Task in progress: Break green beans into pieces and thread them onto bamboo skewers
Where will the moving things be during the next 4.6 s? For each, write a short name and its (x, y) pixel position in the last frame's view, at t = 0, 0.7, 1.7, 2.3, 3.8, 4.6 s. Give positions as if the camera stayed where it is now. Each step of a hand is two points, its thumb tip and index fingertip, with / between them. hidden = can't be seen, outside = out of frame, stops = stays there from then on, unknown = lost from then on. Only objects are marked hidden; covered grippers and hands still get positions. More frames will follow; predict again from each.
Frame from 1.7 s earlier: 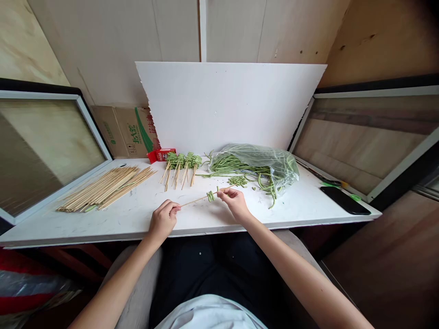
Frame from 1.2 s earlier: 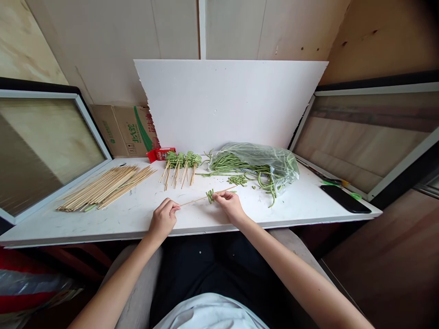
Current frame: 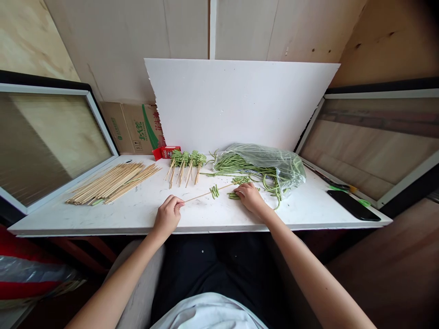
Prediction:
green bean piece: (235, 192) (237, 186) (239, 187) (238, 188) (235, 188) (222, 188)
right hand: (238, 192)/(233, 193) (238, 185)/(237, 188) (241, 184)/(238, 187) (240, 184)/(236, 186) (235, 185)/(233, 188) (225, 190)/(225, 194)

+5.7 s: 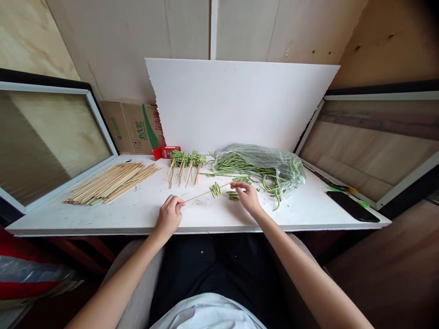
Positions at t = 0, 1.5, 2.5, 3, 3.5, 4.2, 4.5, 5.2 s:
green bean piece: (233, 194) (240, 184) stops
right hand: (235, 186)/(230, 186) (243, 182)/(243, 186) (242, 183)/(243, 189) (241, 182)/(239, 187) stops

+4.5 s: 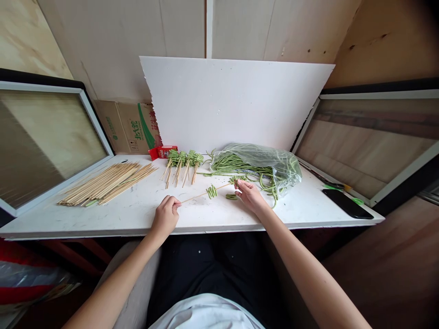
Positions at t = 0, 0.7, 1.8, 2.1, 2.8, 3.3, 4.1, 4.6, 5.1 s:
green bean piece: (236, 185) (235, 184) (234, 183) (235, 184) (235, 185) (232, 185) (231, 184) (231, 184) (218, 192)
right hand: (239, 182)/(237, 186) (238, 181)/(237, 185) (237, 182)/(235, 186) (237, 182)/(235, 184) (235, 182)/(234, 185) (234, 182)/(232, 184) (232, 183)/(232, 184) (232, 183)/(231, 186) (220, 191)/(222, 196)

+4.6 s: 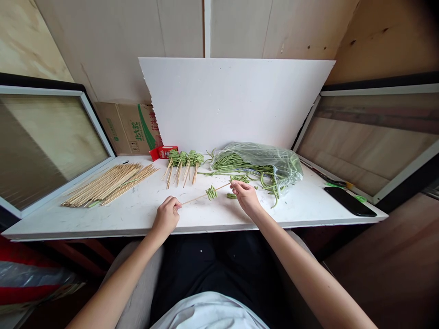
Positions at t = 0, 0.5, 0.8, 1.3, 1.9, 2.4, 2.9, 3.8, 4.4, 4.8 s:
green bean piece: (231, 184) (218, 192) stops
green bean piece: (231, 195) hidden hidden hidden (231, 194) (235, 184) stops
right hand: (232, 182)/(232, 185) (221, 191)/(223, 195) (220, 189)/(221, 195) (219, 187)/(221, 192) (230, 195)/(232, 195) (235, 183)/(234, 186) stops

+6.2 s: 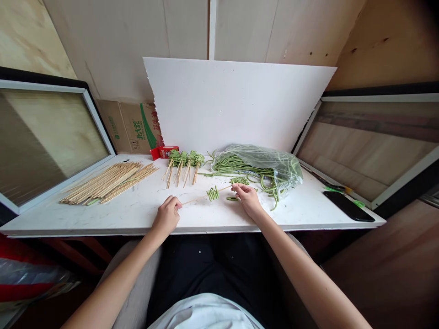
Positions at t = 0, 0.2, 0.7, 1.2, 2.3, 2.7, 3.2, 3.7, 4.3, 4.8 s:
green bean piece: (233, 187) (232, 187) (221, 189) (218, 187) (219, 189) (219, 189) (219, 190) stops
green bean piece: (233, 199) (233, 199) (233, 199) (233, 199) (234, 185) (236, 183) (234, 183) (234, 183) (234, 184) (234, 186)
right hand: (234, 184)/(232, 189) (233, 185)/(231, 190) (223, 189)/(221, 192) (229, 190)/(225, 190) (236, 182)/(234, 184) (239, 180)/(235, 183) (238, 180)/(234, 184) (238, 181)/(235, 184) (236, 182)/(233, 184) (235, 183)/(234, 187)

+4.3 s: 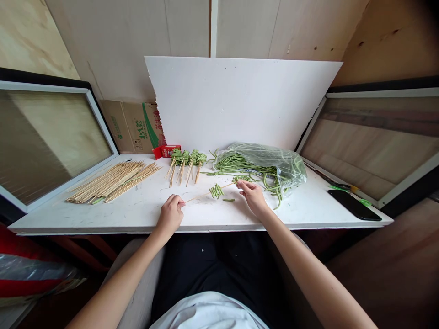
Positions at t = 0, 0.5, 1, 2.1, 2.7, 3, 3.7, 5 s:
bamboo skewer with bean pieces: (208, 195) (208, 195) (208, 196) (208, 194) (208, 194) (208, 195) (209, 195) (201, 187)
green bean piece: (221, 190) (221, 191) (220, 192) (221, 190) (221, 191) (221, 191) (222, 191) (215, 178)
green bean piece: (237, 183) (237, 185) (236, 185) (235, 182) (235, 183) (235, 183) (224, 189) (217, 177)
green bean piece: (229, 200) (229, 200) (229, 200) (229, 200) (229, 200) (229, 200) (229, 200) (219, 192)
right hand: (238, 181)/(236, 183) (238, 182)/(237, 186) (237, 183)/(236, 187) (237, 182)/(235, 182) (237, 183)/(235, 184) (237, 181)/(234, 182) (225, 188)/(225, 192) (219, 196)/(219, 197)

